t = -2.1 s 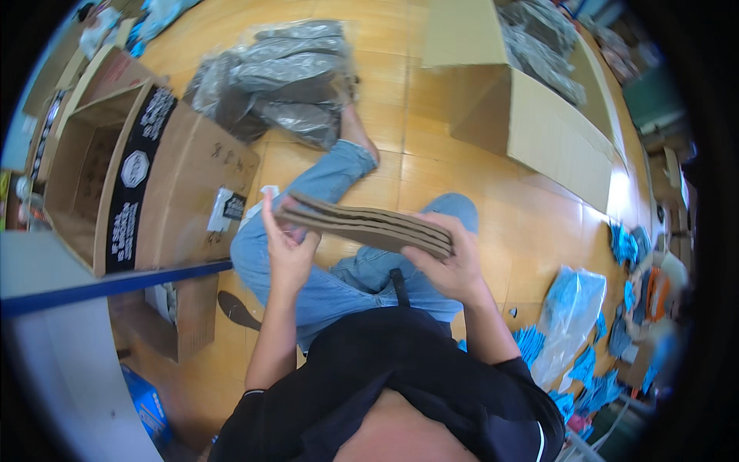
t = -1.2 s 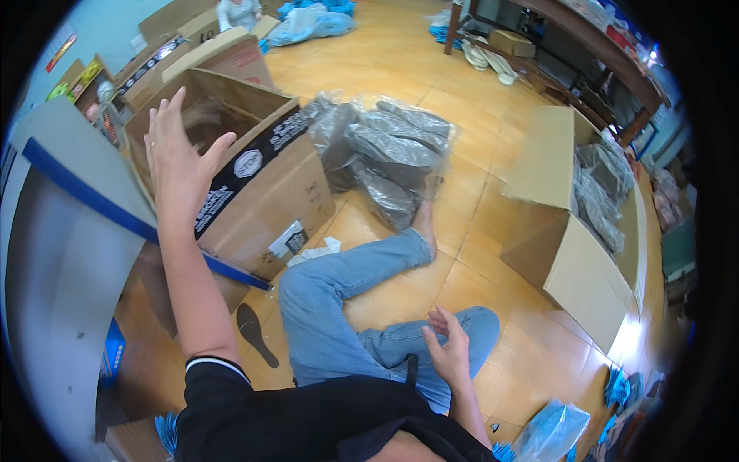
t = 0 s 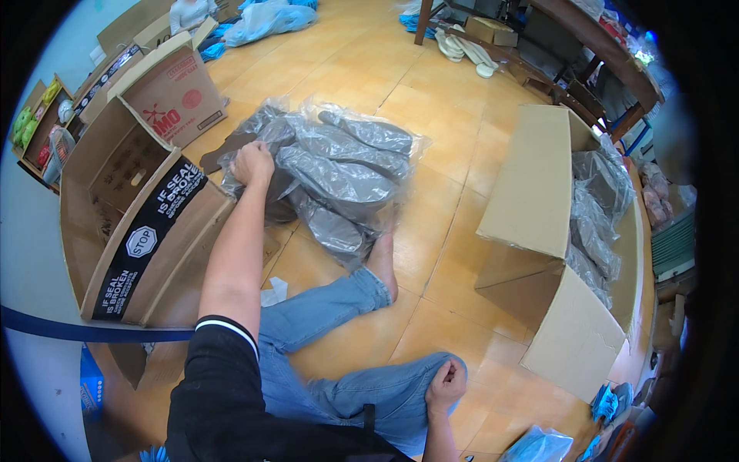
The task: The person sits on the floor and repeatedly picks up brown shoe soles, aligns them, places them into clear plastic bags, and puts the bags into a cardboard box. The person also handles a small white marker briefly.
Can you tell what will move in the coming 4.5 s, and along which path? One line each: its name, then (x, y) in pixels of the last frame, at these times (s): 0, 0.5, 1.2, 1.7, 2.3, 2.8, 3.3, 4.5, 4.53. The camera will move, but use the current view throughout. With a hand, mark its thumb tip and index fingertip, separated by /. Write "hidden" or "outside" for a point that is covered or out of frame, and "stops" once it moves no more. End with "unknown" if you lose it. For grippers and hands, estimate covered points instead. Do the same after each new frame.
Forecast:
clear plastic bag: (261, 152) (292, 46) (381, 405) (360, 402) (369, 391) (382, 392) (454, 407) (254, 270) (237, 269)
stack of brown shoe soles: (266, 167) (298, 57) (385, 414) (360, 410) (370, 400) (379, 399) (442, 378) (385, 424) (388, 424)
left hand: (265, 141)/(256, 141) (235, 60)/(246, 61) (378, 385)/(383, 379) (370, 400)/(374, 397) (391, 421)/(397, 419) (400, 424)/(407, 424) outside (209, 248)/(205, 242) (194, 254)/(188, 249)
right hand: (448, 363)/(450, 361) (446, 361)/(450, 359) (427, 411)/(433, 393) (414, 402)/(396, 382) (408, 427)/(397, 395) (410, 416)/(395, 387) (438, 407)/(458, 379) (414, 420)/(392, 405) (419, 418)/(395, 403)

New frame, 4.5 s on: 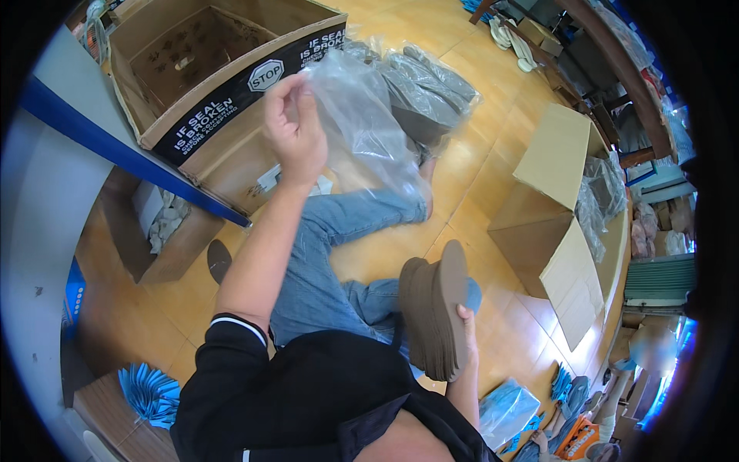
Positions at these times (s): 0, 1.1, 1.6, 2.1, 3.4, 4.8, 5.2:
clear plastic bag: (360, 125) (321, 173) stops
stack of brown shoe soles: (435, 312) (454, 234) (419, 256) (447, 268) (476, 275) (386, 243) (362, 246)
left hand: (317, 101)/(317, 94) (438, 246)/(453, 225) (388, 219)/(437, 232) (413, 285)/(439, 223) (470, 293)/(453, 212) (376, 234)/(376, 209) (347, 239)/(350, 216)
right hand: (463, 307)/(432, 300) (449, 260)/(499, 231) (521, 243)/(549, 201) (505, 266)/(526, 222) (518, 281)/(484, 249) (481, 228)/(479, 229) (442, 230)/(466, 221)

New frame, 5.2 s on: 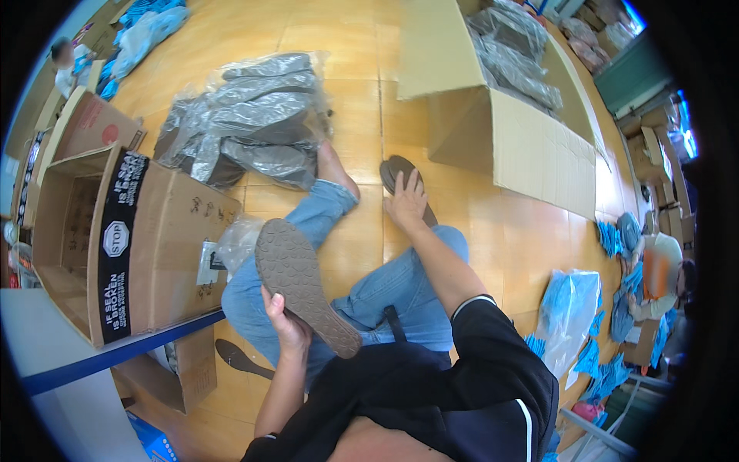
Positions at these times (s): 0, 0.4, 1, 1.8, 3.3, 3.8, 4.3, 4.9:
stack of brown shoe soles: (300, 286) (334, 264) (332, 265) (295, 281) (369, 251) (370, 223) (371, 221) (374, 215)
left hand: (278, 295)/(276, 267) (324, 278)/(299, 247) (340, 280)/(301, 252) (284, 290)/(278, 273) (370, 280)/(345, 242) (354, 227)/(358, 217) (361, 227)/(352, 221) (361, 217)/(349, 214)
right hand: (387, 197)/(403, 172) (349, 253)/(345, 238) (374, 246)/(359, 236) (372, 201)/(383, 198) (368, 269)/(396, 212) (428, 235)/(425, 225) (403, 183)/(425, 175) (409, 177)/(416, 159)

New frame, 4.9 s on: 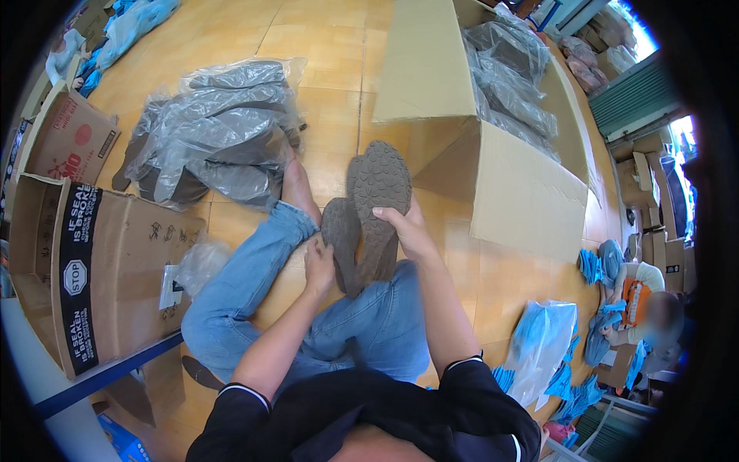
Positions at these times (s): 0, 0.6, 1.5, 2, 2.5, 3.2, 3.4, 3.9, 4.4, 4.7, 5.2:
small stack of brown shoe soles: (379, 206) (303, 311) (314, 324) (326, 316) (290, 330) (275, 327) (301, 320) (317, 321) (332, 310) (380, 301) (376, 306)
single brown shoe sole: hidden hidden (466, 286) (447, 301) stops
left hand: (328, 243)/(317, 237) (286, 331)/(296, 281) (309, 352)/(318, 299) (317, 338)/(325, 297) (293, 355)/(298, 305) (276, 347)/(291, 305) (281, 334)/(295, 297) (296, 340)/(303, 307) (273, 323)/(297, 292) (254, 324)/(296, 296) (252, 319)/(297, 297)
right hand: (379, 211)/(390, 188) (347, 340)/(352, 267) (472, 312)/(475, 289) (380, 316)/(382, 291) (347, 330)/(345, 303) (362, 307)/(381, 266) (336, 327)/(345, 287) (360, 302)/(378, 269) (359, 308)/(389, 265) (370, 305)/(401, 262) (379, 303)/(403, 266)

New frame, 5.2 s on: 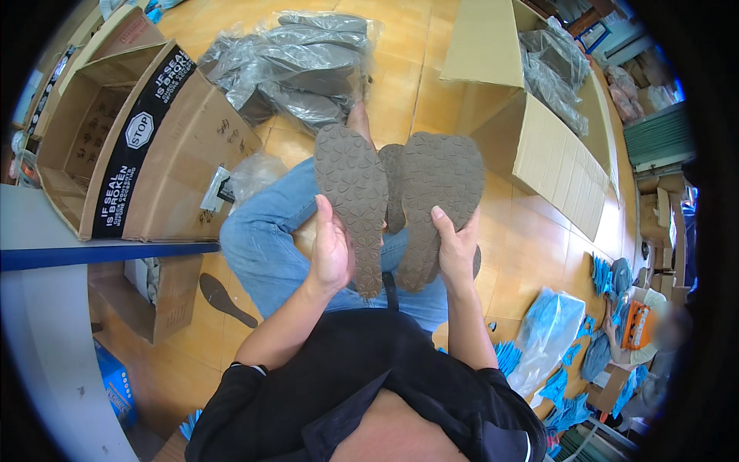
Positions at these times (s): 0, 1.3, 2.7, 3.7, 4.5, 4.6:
stack of brown shoe soles: hidden hidden (388, 188) (350, 198) (352, 212) (355, 212)
small stack of brown shoe soles: (436, 206) (413, 240) (439, 152) (437, 139) stops
left hand: (322, 196)/(369, 186) (358, 256)/(397, 220) (376, 188)/(375, 188) (342, 206)/(355, 188) (346, 225)/(348, 196) (352, 225)/(351, 195)
right hand: (437, 209)/(457, 187) (406, 234)/(417, 163) (429, 162)/(445, 160) (419, 182)/(410, 172) (423, 194)/(437, 167) (408, 204)/(420, 173)

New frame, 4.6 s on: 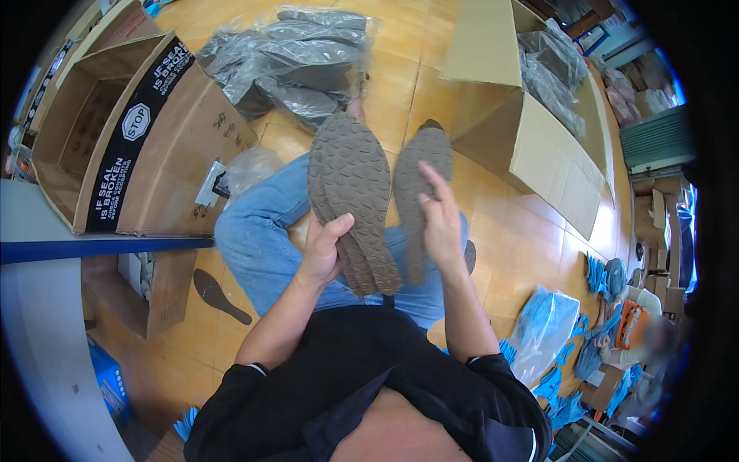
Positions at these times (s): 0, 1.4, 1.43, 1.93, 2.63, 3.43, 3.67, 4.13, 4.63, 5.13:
stack of brown shoe soles: (352, 202) (353, 196) (353, 197) (379, 201) (373, 209) (363, 203) (367, 200) (345, 187) stops
left hand: (349, 215)/(348, 185) (318, 204)/(348, 180) (318, 204)/(347, 180) (371, 216)/(358, 175) (363, 218)/(356, 183) (329, 205)/(349, 179) (335, 194)/(342, 168) (327, 188)/(346, 169) (316, 183)/(351, 171) (316, 184)/(354, 172)
right hand: (405, 194)/(418, 164) (468, 191)/(464, 167) (467, 190)/(464, 167) (402, 209)/(450, 171) (413, 209)/(423, 205) (421, 203)/(410, 188) (431, 198)/(403, 188) (441, 195)/(405, 186) (446, 200)/(410, 188) (450, 203)/(407, 187)

